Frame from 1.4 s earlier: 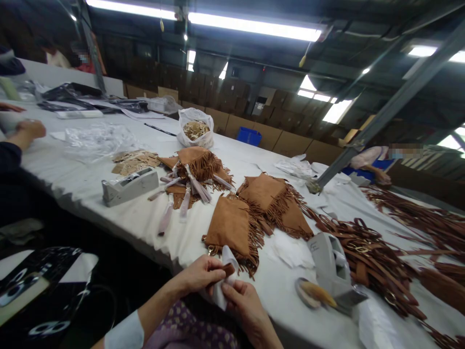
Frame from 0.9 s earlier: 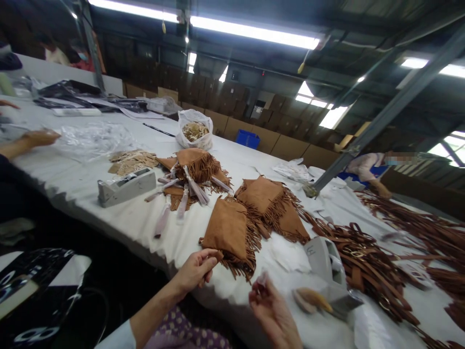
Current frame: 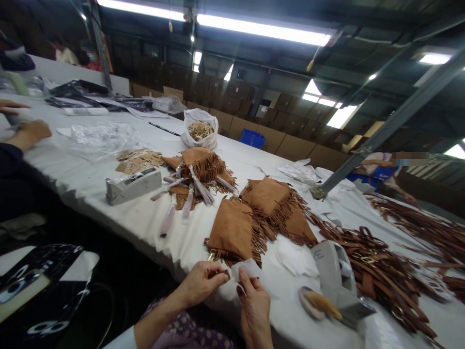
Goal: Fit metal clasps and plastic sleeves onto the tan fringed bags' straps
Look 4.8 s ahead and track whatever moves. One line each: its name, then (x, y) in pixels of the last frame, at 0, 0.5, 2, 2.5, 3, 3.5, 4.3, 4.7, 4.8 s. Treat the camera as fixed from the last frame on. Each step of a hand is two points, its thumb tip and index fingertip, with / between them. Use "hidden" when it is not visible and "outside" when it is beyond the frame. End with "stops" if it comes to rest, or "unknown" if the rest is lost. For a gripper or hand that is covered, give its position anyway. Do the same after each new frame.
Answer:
translucent white sleeve: (246, 270) (242, 270) (208, 319) (186, 293) (183, 299) (192, 288) (208, 271) (201, 285) (203, 286)
left hand: (229, 274)/(224, 283) (224, 273)/(221, 287) (198, 272)/(203, 265) (178, 308)/(177, 315) (178, 302)/(174, 312) (194, 272)/(193, 286) (209, 264)/(210, 258) (214, 266)/(209, 271) (217, 263)/(210, 270)
right hand: (241, 268)/(241, 272) (234, 269)/(233, 276) (213, 291)/(213, 280) (208, 282)/(208, 272) (210, 253)/(210, 259) (211, 252)/(212, 264) (218, 256)/(218, 264) stops

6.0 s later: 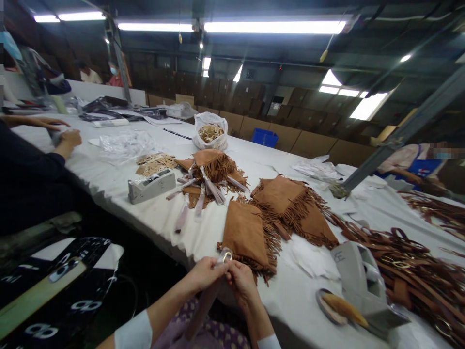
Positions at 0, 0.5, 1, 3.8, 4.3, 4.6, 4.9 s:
translucent white sleeve: (217, 276) (218, 275) (223, 265) hidden hidden hidden (226, 267)
piece of clear tape: hidden hidden hidden hidden hidden (407, 342) (371, 336)
left hand: (228, 259)/(227, 275) (223, 259)/(220, 270) (221, 264)/(224, 263) unknown
right hand: (226, 258)/(226, 269) (222, 261)/(223, 270) (222, 261)/(224, 270) (408, 308)/(400, 318) (421, 329)/(415, 335) (405, 334)/(395, 348) (370, 334)/(360, 339)

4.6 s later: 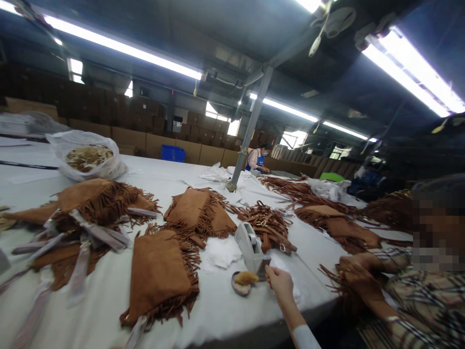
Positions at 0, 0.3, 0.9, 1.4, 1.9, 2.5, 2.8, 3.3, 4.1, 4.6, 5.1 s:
tan fringed suede bag: (159, 271) (159, 271) (159, 271) (159, 271) (159, 271) (159, 271) (159, 271) (159, 271) (145, 293) (155, 275) (158, 260)
translucent white sleeve: hidden (135, 332) (138, 333) (141, 329) (142, 328) (141, 334) (143, 333) (139, 339) outside outside outside
piece of clear tape: (266, 269) (254, 281) (122, 348) hidden hidden hidden hidden hidden hidden hidden hidden
right hand: (264, 265)/(264, 277) (252, 281)/(251, 288) (123, 342)/outside (121, 336)/outside (122, 339)/outside (152, 318)/(154, 320) (126, 346)/(136, 325) (119, 345)/(141, 314) (195, 277)/(195, 274) (196, 279)/(195, 278) (196, 280)/(194, 279)

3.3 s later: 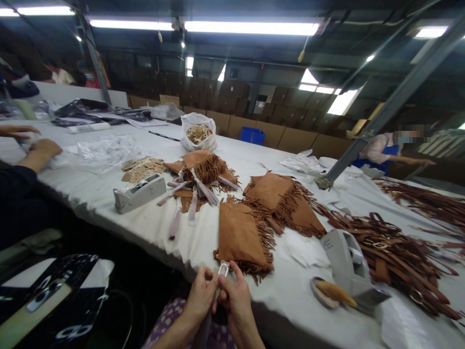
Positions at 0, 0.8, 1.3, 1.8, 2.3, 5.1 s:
tan fringed suede bag: (240, 235) (231, 248) (237, 239) (242, 229) (243, 235) (238, 239)
translucent white sleeve: (222, 275) (197, 288) (197, 273) (200, 274) (212, 285) (212, 285)
left hand: (220, 269)/(214, 276) (207, 257)/(205, 260) (218, 234)/(222, 243) (226, 221)/(226, 228) (222, 234)/(226, 233) (229, 272)/(224, 264)
right hand: (222, 271)/(230, 261) (276, 261)/(275, 259) (276, 264)/(273, 261) (275, 264)/(272, 262) (275, 263)/(272, 262) (307, 275)/(306, 279)

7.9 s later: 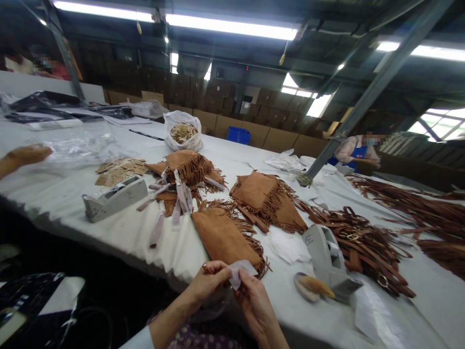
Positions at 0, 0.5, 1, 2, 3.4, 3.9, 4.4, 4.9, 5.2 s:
translucent white sleeve: (241, 271) (246, 272) (245, 267) (244, 266) (200, 303) (195, 326) (196, 324) (196, 319) (199, 315)
left hand: (233, 265)/(231, 277) (229, 283)/(229, 270) (225, 268)/(224, 283) (227, 277)/(229, 285) (205, 282)/(207, 295) (195, 320)/(188, 334) (201, 307)/(195, 325) (206, 305)/(208, 309) (207, 301)/(206, 314)
right hand: (241, 267)/(237, 272) (242, 268)/(241, 268) (241, 263)/(239, 263) (239, 261)/(236, 263) (219, 298)/(224, 278) (230, 309)/(218, 287) (224, 302)/(214, 280) (219, 305)/(211, 288) (218, 303)/(207, 295)

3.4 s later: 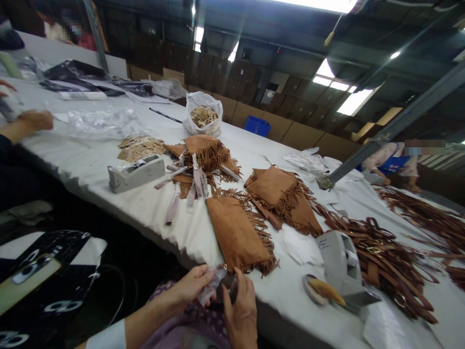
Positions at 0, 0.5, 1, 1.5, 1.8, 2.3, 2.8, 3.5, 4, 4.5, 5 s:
translucent white sleeve: (211, 286) (206, 305) (206, 303) (208, 300) (210, 296) (209, 295) (210, 292) (202, 298) (203, 295) (208, 288) (211, 289)
left hand: (218, 268)/(218, 279) (206, 300)/(199, 311) (212, 290)/(204, 304) (219, 290)/(219, 293) (219, 286)/(216, 297) (218, 278)/(217, 286) (217, 277)/(216, 275) (215, 283)/(205, 294) (214, 277)/(211, 292) (214, 282)/(208, 287) (215, 281)/(216, 283)
right hand: (229, 285)/(236, 268) (241, 297)/(231, 275) (234, 289)/(227, 268) (229, 292)/(223, 274) (229, 290)/(219, 280) (233, 290)/(220, 279) unknown

